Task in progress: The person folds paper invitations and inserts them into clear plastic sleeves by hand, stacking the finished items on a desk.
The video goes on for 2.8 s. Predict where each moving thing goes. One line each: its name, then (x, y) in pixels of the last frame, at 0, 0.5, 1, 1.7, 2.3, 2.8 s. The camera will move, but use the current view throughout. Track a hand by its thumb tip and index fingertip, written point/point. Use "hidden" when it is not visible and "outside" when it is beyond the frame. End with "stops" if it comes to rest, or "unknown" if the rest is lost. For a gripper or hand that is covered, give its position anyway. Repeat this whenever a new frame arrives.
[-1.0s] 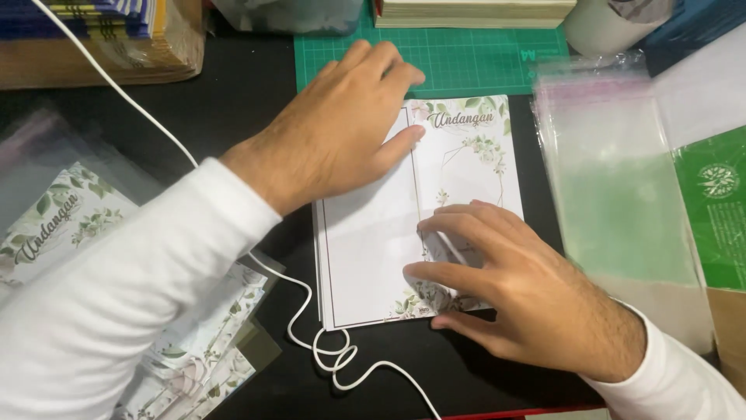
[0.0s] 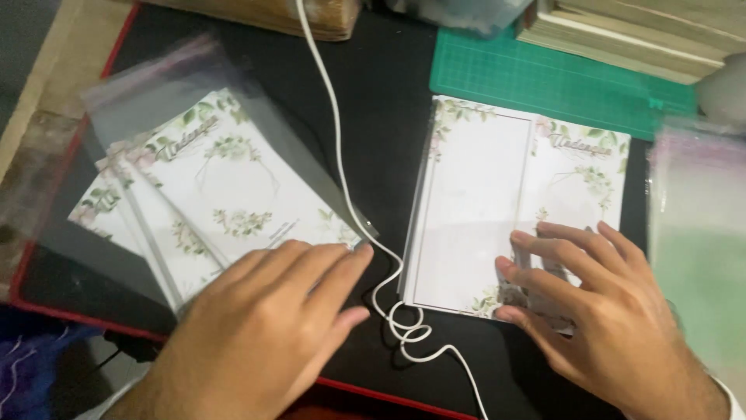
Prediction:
left hand: (364, 313)/(367, 250) (364, 296)/(362, 275) (486, 335)/(505, 298) (493, 344)/(510, 298) (498, 383)/(500, 302) (309, 312)/(275, 250)
right hand: (501, 313)/(499, 272) (490, 303)/(507, 212) (518, 293)/(506, 215) (519, 213)/(523, 150) (507, 195)/(517, 144) (506, 183)/(511, 139)

